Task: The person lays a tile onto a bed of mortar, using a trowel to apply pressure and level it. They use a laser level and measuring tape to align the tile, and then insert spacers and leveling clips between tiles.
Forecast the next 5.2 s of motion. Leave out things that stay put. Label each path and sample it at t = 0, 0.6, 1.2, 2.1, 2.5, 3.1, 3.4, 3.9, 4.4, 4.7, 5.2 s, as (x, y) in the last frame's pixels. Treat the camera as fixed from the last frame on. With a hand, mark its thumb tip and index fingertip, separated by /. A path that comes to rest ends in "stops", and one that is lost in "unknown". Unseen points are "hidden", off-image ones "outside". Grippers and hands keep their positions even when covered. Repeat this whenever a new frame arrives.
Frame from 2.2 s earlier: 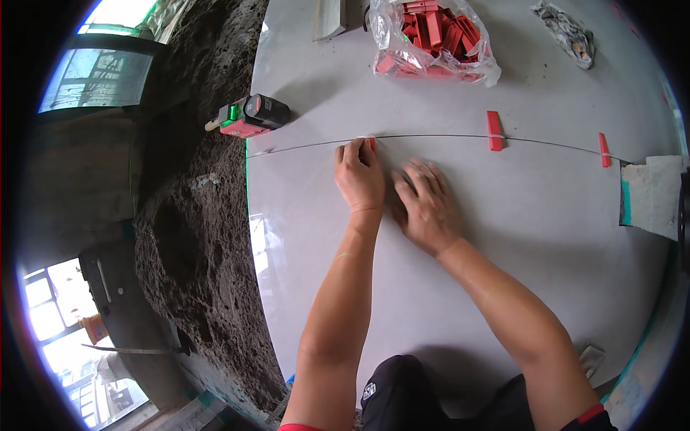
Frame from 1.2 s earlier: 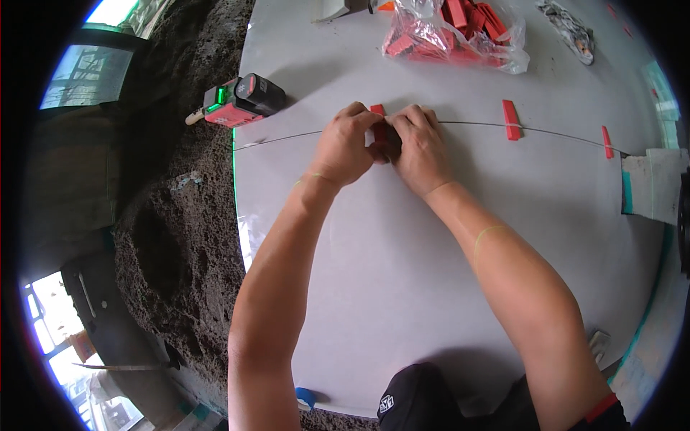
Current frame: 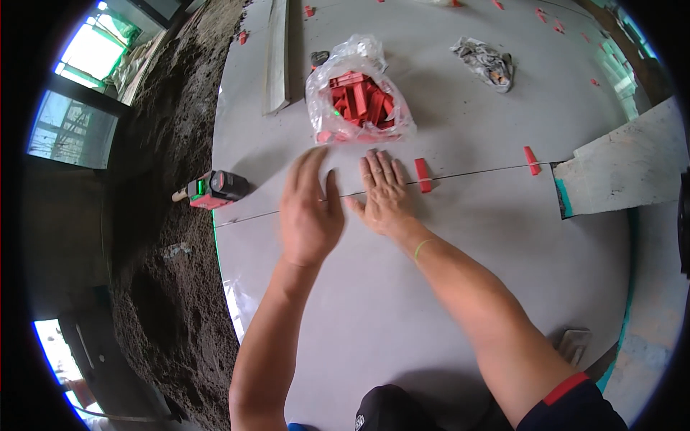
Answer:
red leveling wedge: hidden hidden (234, 263) (229, 228) (228, 229) (230, 216) (226, 213) (228, 210) (228, 218) stops
flat tile trowel with long white handle: (574, 347) (574, 347) (574, 347) (574, 347) (574, 347) (574, 347) (574, 347) (574, 347) (574, 347) (574, 347) (558, 359)
left hand: (326, 176)/(319, 154) (372, 108)/(367, 92) (244, 259)/(236, 255) (237, 232)/(224, 226) (230, 240)/(224, 251) (226, 214)/(236, 219) (234, 235)/(229, 226) (230, 217)/(229, 228) (299, 221)/(274, 203) (293, 215)/(266, 200) (383, 234)/(361, 201)
right hand: (351, 196)/(368, 158) (365, 219)/(383, 178) (362, 205)/(381, 168) (368, 201)/(381, 168) (367, 201)/(380, 167) (365, 203)/(380, 169) (362, 204)/(378, 170) (359, 207)/(372, 170) (352, 182)/(372, 148) (421, 293)/(422, 260) (554, 401)/(550, 409)

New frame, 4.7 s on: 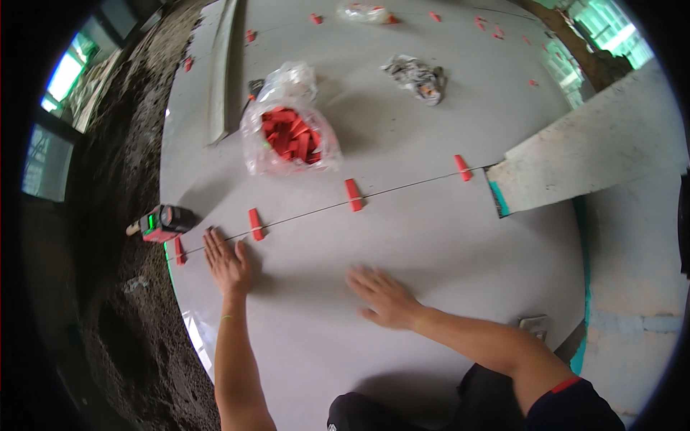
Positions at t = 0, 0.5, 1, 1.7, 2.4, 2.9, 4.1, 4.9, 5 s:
clear plastic bag of red wedges: (290, 138) (290, 138) (290, 138) (290, 138) (290, 138) (290, 138) (290, 138) (296, 117) (295, 110)
flat tile trowel with long white handle: (534, 329) (524, 347) (460, 182) (374, 119) (386, 142) (391, 147) (376, 136) stops
left hand: (237, 243)/(212, 230) (322, 254)/(298, 226) (320, 203)/(277, 178) unknown
right hand: (365, 305)/(361, 275) (530, 386)/(528, 394) (524, 227)/(522, 257) (414, 131)/(431, 162) (411, 148)/(427, 182) (407, 148)/(425, 183) (411, 141)/(429, 179) stops

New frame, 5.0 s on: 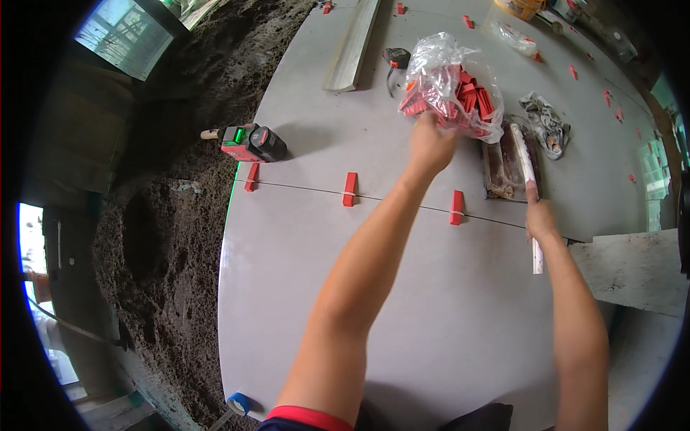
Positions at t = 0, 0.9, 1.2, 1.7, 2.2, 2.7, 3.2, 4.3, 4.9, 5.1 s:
clear plastic bag of red wedges: (453, 97) (353, 113) stops
flat tile trowel with long white handle: (511, 162) (449, 220) (403, 172) (419, 99) (402, 137) (392, 153) stops
left hand: (443, 130)/(430, 126) (338, 211)/(324, 185) (339, 211)/(325, 185) (340, 212)/(325, 187) (340, 213)/(324, 186) (340, 213)/(325, 186) (350, 248)/(334, 212) (329, 225)/(309, 195) (348, 260)/(329, 230) (351, 262)/(333, 230)
right hand: (529, 180)/(527, 220) (511, 281)/(500, 315) (440, 196)/(442, 231) (452, 154)/(454, 193) (436, 162)/(443, 203) (415, 160)/(429, 200) (417, 167)/(427, 209) (499, 205)/(530, 194) (490, 244)/(519, 226) (489, 234)/(522, 217)

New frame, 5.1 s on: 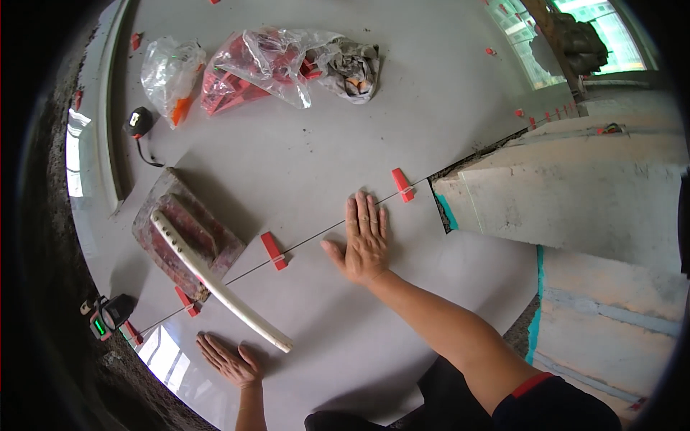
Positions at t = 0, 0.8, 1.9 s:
left hand: (239, 345)/(207, 335) (248, 349)/(212, 340) (198, 321)/(175, 311)
right hand: (328, 242)/(355, 200) (299, 162)/(326, 127) (250, 274)/(263, 281)

